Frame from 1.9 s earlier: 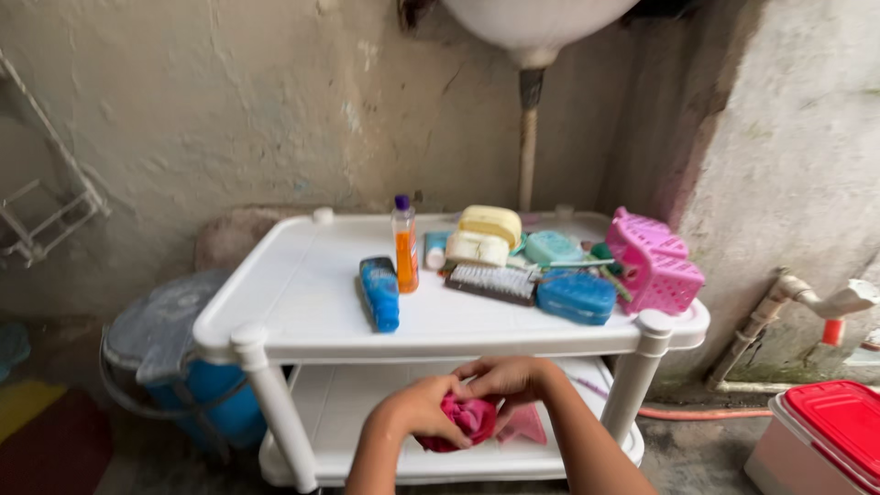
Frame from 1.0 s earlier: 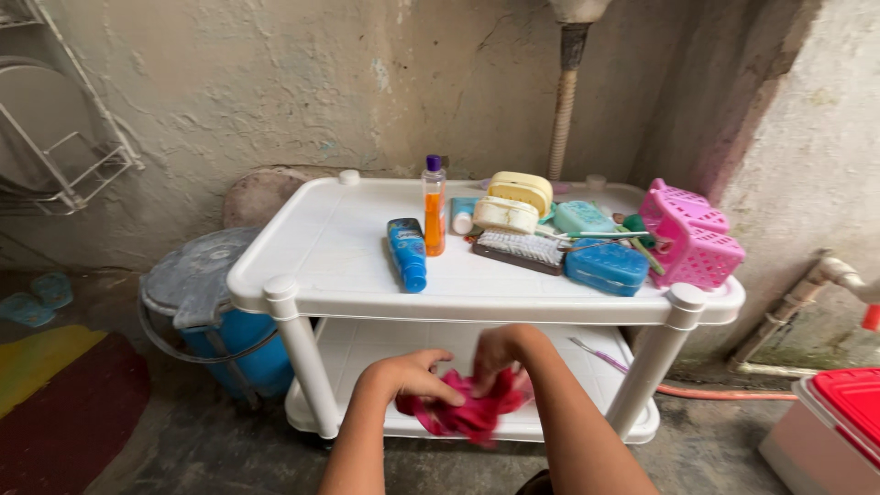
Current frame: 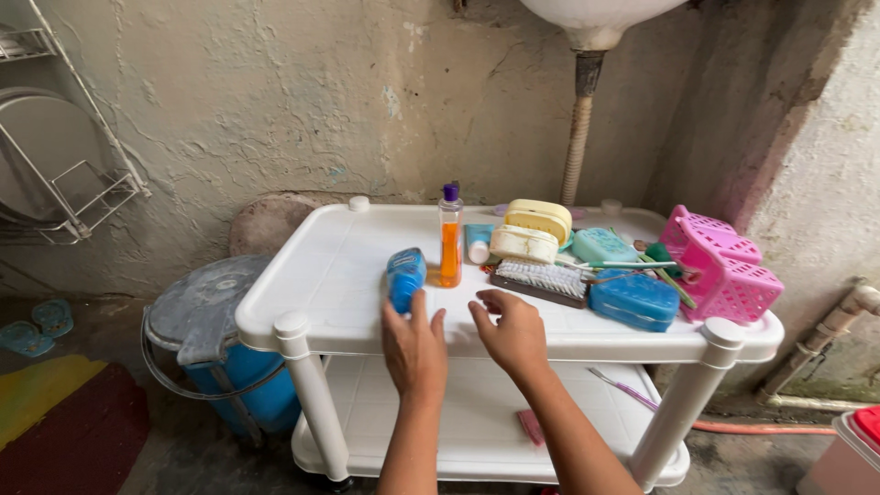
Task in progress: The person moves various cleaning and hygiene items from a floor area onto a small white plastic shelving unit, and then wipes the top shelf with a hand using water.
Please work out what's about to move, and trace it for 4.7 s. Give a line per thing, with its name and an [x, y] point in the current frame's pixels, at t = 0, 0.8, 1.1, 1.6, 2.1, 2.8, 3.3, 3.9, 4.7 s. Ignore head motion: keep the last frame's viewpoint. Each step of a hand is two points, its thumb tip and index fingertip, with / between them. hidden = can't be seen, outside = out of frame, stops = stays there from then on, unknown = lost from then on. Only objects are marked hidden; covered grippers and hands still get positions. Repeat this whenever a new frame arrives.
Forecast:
blue bottle: [404, 279] [361, 299] [361, 332] [346, 367] [231, 453] outside outside outside outside
orange bottle with purple cap: [450, 238] [433, 246] [441, 254] [368, 293] [269, 410] [119, 453] outside outside outside
left hand: [443, 311]/[418, 288] [386, 291]/[340, 274] [384, 307]/[331, 301] [345, 319]/[326, 303] [221, 395]/[198, 373] [200, 436]/[164, 434] outside outside outside
right hand: [471, 304]/[481, 296] [423, 276]/[449, 273] [437, 280]/[459, 254] [380, 310]/[386, 280] [271, 426]/[252, 395] [228, 451]/[207, 443] [240, 489]/[238, 466] [250, 486]/[252, 466] [250, 494]/[248, 477]

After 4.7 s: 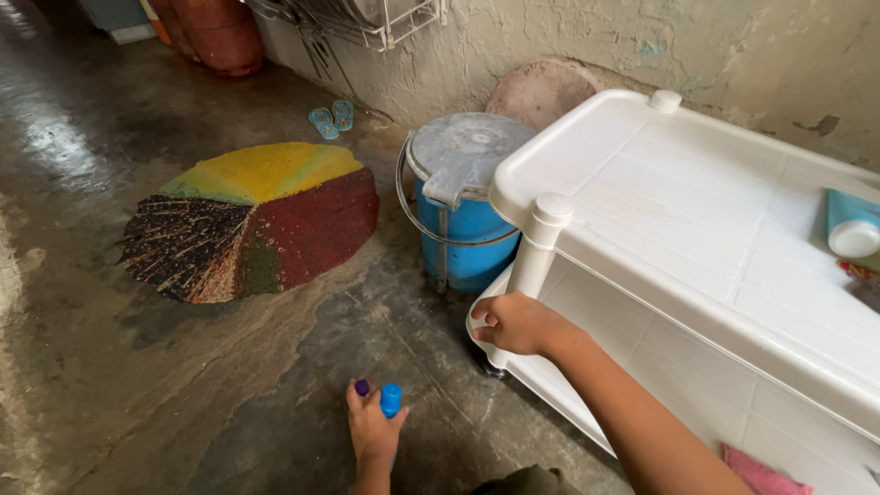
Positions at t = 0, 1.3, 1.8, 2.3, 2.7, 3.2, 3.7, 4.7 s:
blue bottle: [390, 406] [321, 420] [326, 440] stops
orange bottle with purple cap: [362, 392] [366, 409] stops
scrub brush with white bristles: [866, 292] [866, 292] [866, 292] [866, 292] [866, 292] [866, 292] [834, 292] [812, 287]
left hand: [405, 409]/[381, 396] [337, 416]/[313, 392] [339, 412]/[315, 393] [351, 195]/[266, 220] [767, 234]/[714, 186] [858, 296]/[821, 275] [836, 289]/[805, 274] [740, 271]/[719, 246]
right hand: [478, 334]/[476, 318] [469, 352]/[471, 336] [470, 352]/[472, 335] [506, 281]/[507, 282] outside outside [840, 351]/outside [787, 342]/[879, 358]

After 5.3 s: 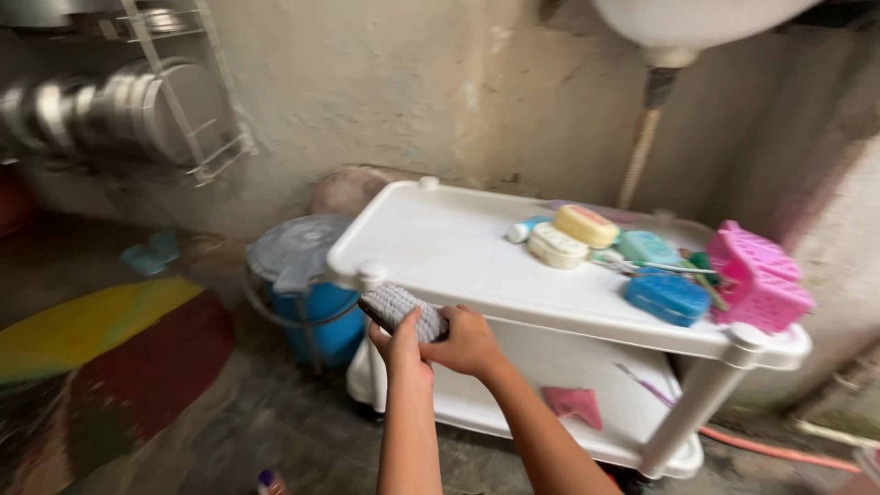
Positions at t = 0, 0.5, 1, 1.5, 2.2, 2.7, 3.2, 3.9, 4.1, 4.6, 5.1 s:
scrub brush with white bristles: [403, 313] [330, 394] [345, 427] [337, 445] [327, 445] stops
blue soap box: [667, 296] [667, 296] [667, 296] [667, 296] [667, 296] [654, 290] [599, 281] [615, 271] [598, 276] [455, 284] [341, 391]
left hand: [417, 310]/[376, 311] [343, 391]/[320, 389] [356, 420]/[354, 427] [336, 439]/[339, 452] [396, 327]/[370, 362] [527, 291]/[521, 283] [532, 297]/[533, 290] [534, 299]/[530, 291] [531, 295]/[529, 291] [450, 271]/[451, 278] [360, 380]/[338, 410]
right hand: [417, 352]/[440, 330] [401, 433]/[400, 391] [402, 432]/[401, 400] [418, 433]/[421, 410] [463, 318]/[471, 305] [627, 308]/[682, 287] [593, 306]/[650, 287] [607, 275]/[649, 280] [625, 264]/[618, 288] [465, 328]/[478, 271] [415, 375]/[398, 339]

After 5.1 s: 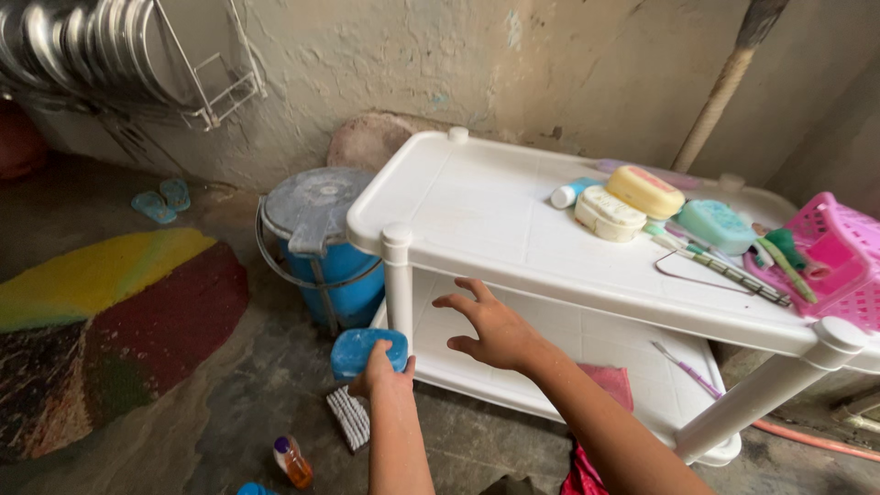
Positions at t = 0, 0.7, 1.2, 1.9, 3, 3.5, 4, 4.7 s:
blue soap box: [367, 353] [390, 464] [355, 490] [385, 438] stops
white soap box: [609, 214] [609, 214] [609, 214] [609, 214] [613, 214] [610, 223] [562, 219] [558, 220]
left hand: [388, 343]/[363, 372] [391, 452]/[395, 483] [373, 456]/[380, 479] [525, 208]/[476, 239] [529, 235]/[518, 225] [528, 233]/[522, 226] [524, 192]/[547, 202] [530, 185]/[537, 195]
right hand: [456, 351]/[438, 307] [451, 379]/[438, 348] [452, 395]/[442, 361] [577, 262]/[597, 236] [583, 239]/[627, 212] [581, 239]/[626, 212] [573, 223]/[563, 189] [565, 212]/[567, 185]

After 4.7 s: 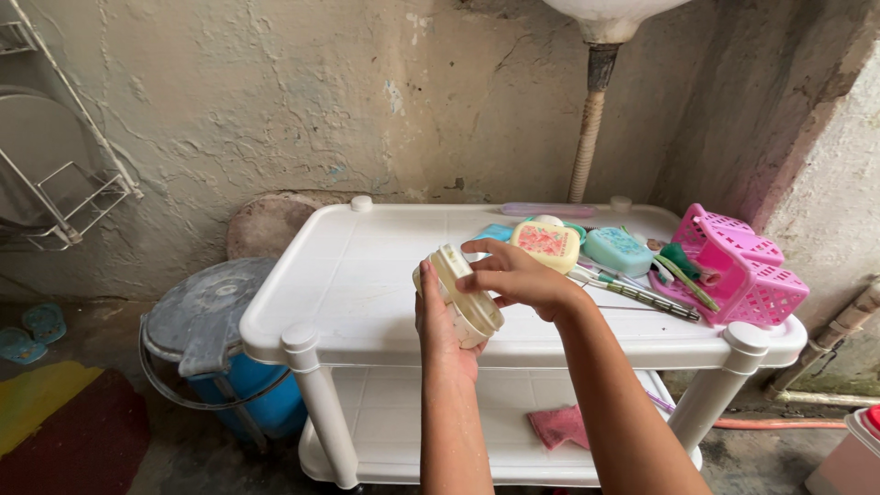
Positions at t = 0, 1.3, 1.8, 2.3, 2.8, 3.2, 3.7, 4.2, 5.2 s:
white soap box: [458, 294] [347, 359] [331, 354] outside outside outside outside stops
yellow soap box with pink pattern: [545, 246] [545, 246] [545, 246] [545, 246] [545, 246] [545, 246] [545, 246] [545, 246] [527, 276]
left hand: [421, 264]/[438, 266] [302, 342]/[331, 325] [287, 342]/[306, 334] outside outside outside [316, 326]/[247, 364] [508, 313]/[448, 282] [514, 318]/[482, 293]
right hand: [464, 284]/[465, 250] [360, 363]/[371, 328] [349, 347]/[382, 299] [339, 466]/[334, 410] [362, 483]/[351, 434] [371, 477]/[354, 434] [427, 335]/[433, 316] [566, 314]/[599, 286] [514, 278]/[556, 248]

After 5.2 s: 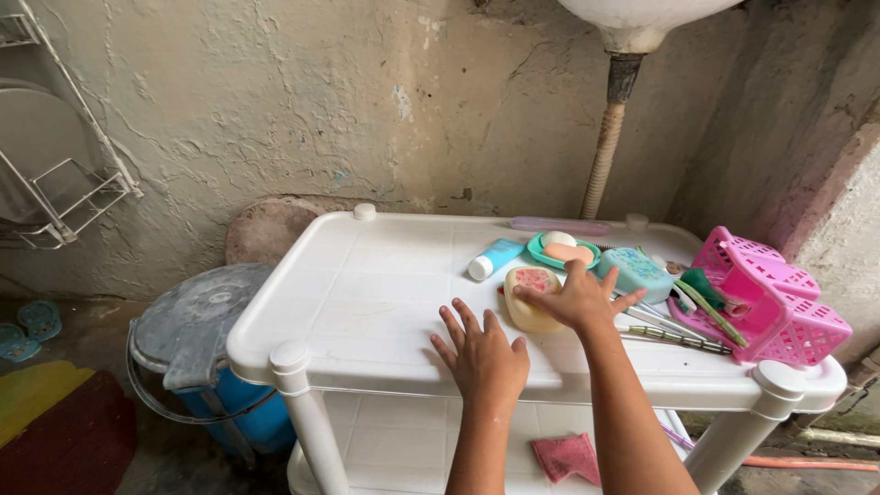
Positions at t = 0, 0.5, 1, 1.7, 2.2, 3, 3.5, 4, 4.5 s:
yellow soap box with pink pattern: [533, 296] [468, 290] [216, 388] outside outside outside stops
light blue tube with white cap: [495, 258] [495, 258] [495, 258] [495, 258] [495, 258] [495, 258] [495, 258] [495, 258] [472, 280]
left hand: [518, 342]/[484, 312] [442, 293]/[410, 306] [195, 374]/[202, 375] outside outside [197, 483]/outside [418, 326]/[387, 302] [449, 344]/[436, 330] [446, 351]/[442, 336]
right hand: [519, 297]/[566, 266] [456, 322]/[494, 251] [271, 395]/[291, 319] [314, 471]/[279, 370] [304, 474]/[286, 373] [303, 478]/[278, 369] [410, 337]/[409, 296] [443, 302]/[470, 251] [458, 295]/[486, 280]

